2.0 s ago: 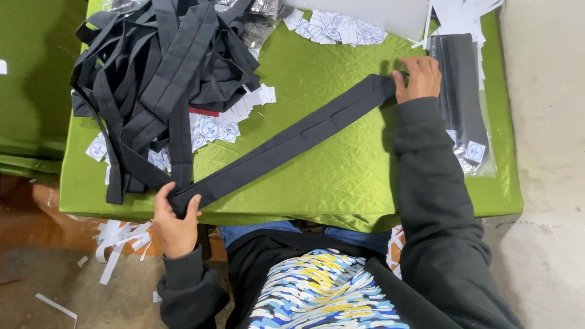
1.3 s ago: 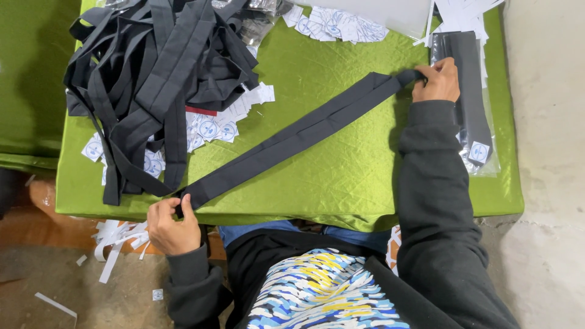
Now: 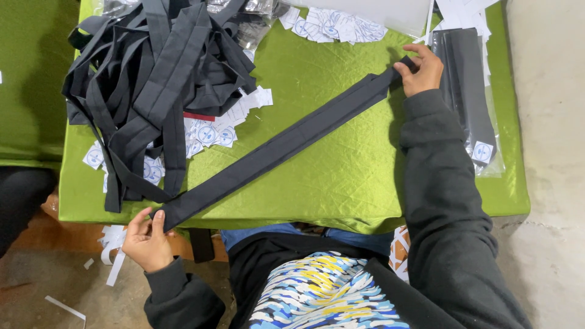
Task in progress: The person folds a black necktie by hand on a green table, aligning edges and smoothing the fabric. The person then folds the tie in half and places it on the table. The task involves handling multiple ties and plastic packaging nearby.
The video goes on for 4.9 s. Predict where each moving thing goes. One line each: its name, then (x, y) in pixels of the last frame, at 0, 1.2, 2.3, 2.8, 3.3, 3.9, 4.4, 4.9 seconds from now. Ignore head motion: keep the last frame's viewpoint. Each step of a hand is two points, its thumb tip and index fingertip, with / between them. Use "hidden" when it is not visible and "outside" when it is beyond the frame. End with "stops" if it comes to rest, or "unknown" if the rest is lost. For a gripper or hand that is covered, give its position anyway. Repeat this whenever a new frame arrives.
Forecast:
black necktie: (285, 144) (281, 144) (283, 142) (283, 146) (283, 146) (278, 149) stops
left hand: (160, 212)/(151, 209) (216, 189)/(221, 180) (278, 151)/(275, 136) (310, 171)/(297, 137) (309, 171)/(297, 136) (306, 172)/(293, 137) (308, 174)/(295, 143) (242, 197)/(225, 172)
right hand: (396, 61)/(403, 48) (413, 60)/(415, 59) (400, 64)/(401, 63) (314, 127)/(305, 102) (378, 72)/(383, 51) (345, 90)/(343, 68) (298, 139)/(282, 124) (360, 83)/(357, 63)

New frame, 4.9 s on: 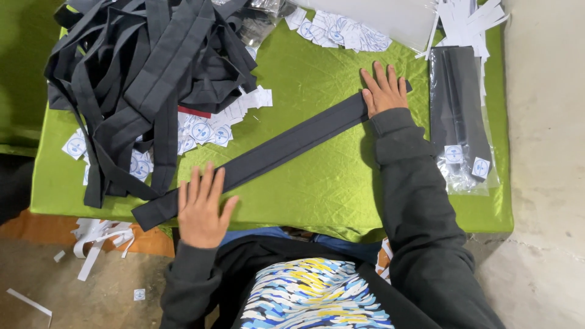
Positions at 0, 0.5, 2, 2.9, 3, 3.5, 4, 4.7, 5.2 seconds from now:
black necktie: (274, 153) (272, 152) (280, 148) (286, 148) (286, 147) (285, 148) (285, 147) (283, 149) (284, 154)
left hand: (238, 196)/(222, 169) (146, 212)/(132, 203) (183, 213)/(170, 198) (181, 214)/(173, 201) (181, 214)/(172, 201) (176, 215)/(171, 201) (176, 215)/(170, 201) (178, 218)/(170, 203) (179, 220)/(169, 204)
right hand: (363, 90)/(361, 70) (364, 87)/(365, 68) (354, 101)/(350, 82) (372, 94)/(372, 73) (383, 89)/(383, 71) (416, 89)/(413, 79) (405, 86)/(412, 79) (387, 86)/(389, 76) (316, 151)/(308, 128)

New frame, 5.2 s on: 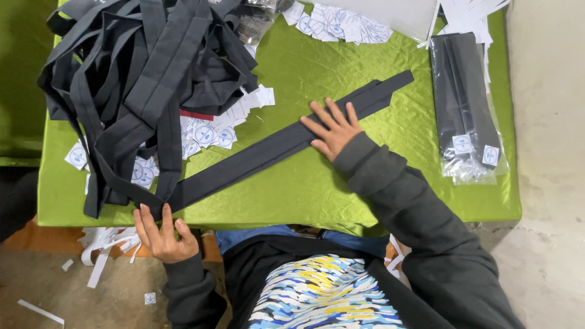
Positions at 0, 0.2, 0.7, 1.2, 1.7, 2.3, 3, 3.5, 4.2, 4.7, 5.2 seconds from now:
black necktie: (279, 146) (278, 144) (278, 146) (277, 145) (284, 144) (286, 141) (281, 144) (284, 143) (272, 142) (275, 142) (265, 145)
left hand: (176, 219)/(165, 203) (176, 220)/(165, 204) (173, 222)/(163, 207) (170, 221)/(164, 206) (166, 222)/(156, 210) (138, 210)/(144, 205) (148, 214)/(146, 203) (150, 214)/(149, 203) (142, 203)/(119, 202) (141, 201)/(115, 200) (155, 200)/(146, 193)
right hand: (312, 142)/(303, 119) (358, 106)/(355, 84) (402, 81)/(408, 64) (402, 70)/(416, 49) (410, 79)/(429, 46) (412, 82)/(428, 45) (395, 83)/(399, 62) (354, 106)/(357, 82) (380, 83)/(399, 59) (390, 70)/(430, 48) (339, 106)/(345, 108)

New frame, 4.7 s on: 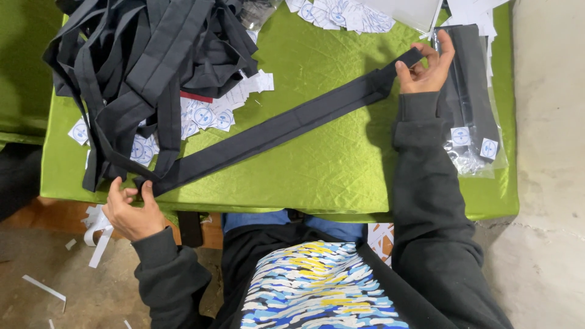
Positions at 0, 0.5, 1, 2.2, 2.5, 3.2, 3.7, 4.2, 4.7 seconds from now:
black necktie: (279, 128) (269, 130) (258, 134) (264, 134) (262, 131) (265, 127) (267, 130) (296, 113) (311, 104)
left hand: (146, 182)/(121, 179) (159, 177)/(151, 170) (327, 103)/(329, 93) (335, 124)/(337, 103) (330, 127)/(330, 103) (150, 183)/(139, 169) (138, 180)/(118, 174) (218, 166)/(166, 149) (269, 154)/(260, 129)
right hand: (397, 60)/(438, 38) (345, 95)/(350, 98) (356, 82)/(362, 98) (368, 83)/(384, 59) (324, 108)/(323, 82) (328, 106)/(325, 82) (329, 109)/(328, 81) (242, 191)/(237, 158) (348, 81)/(349, 75)

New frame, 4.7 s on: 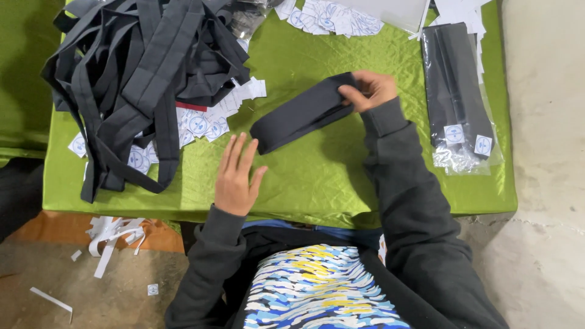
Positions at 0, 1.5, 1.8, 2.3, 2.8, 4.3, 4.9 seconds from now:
black necktie: (303, 112) (324, 94) (322, 100) (308, 97) (304, 98) (317, 97) (317, 97)
left hand: (262, 165)/(252, 140) (320, 98)/(323, 79) (333, 96)/(331, 82) (312, 80)/(318, 85) (308, 76)/(306, 70) (320, 85)/(308, 66) (321, 87)/(310, 70)
right hand: (338, 88)/(340, 83) (352, 75)/(351, 68) (333, 87)/(330, 79) (335, 87)/(325, 82) (321, 113)/(318, 99) (321, 105)/(328, 108) (330, 94)/(336, 108)

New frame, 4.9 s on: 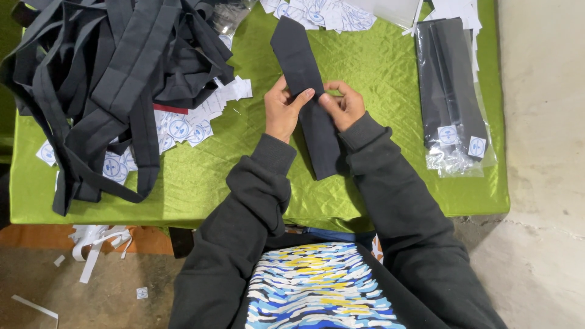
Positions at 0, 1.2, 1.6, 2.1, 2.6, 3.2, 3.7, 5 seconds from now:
black necktie: (309, 99) (311, 99) (312, 102) (313, 102) (317, 107) (326, 130) (325, 135) (324, 134)
left hand: (313, 88)/(302, 71) (315, 90)/(305, 72) (317, 91)/(307, 73) (318, 91)/(309, 74) (325, 100)/(316, 76) (325, 105)/(323, 81) (320, 105)/(319, 81) (316, 87)/(316, 102)
right hand: (323, 95)/(329, 109) (321, 102)/(326, 107) (326, 95)/(329, 104) (329, 94)/(329, 102) (342, 84)/(333, 91) (337, 78)/(332, 92) (333, 65)/(329, 84) (340, 75)/(336, 93)

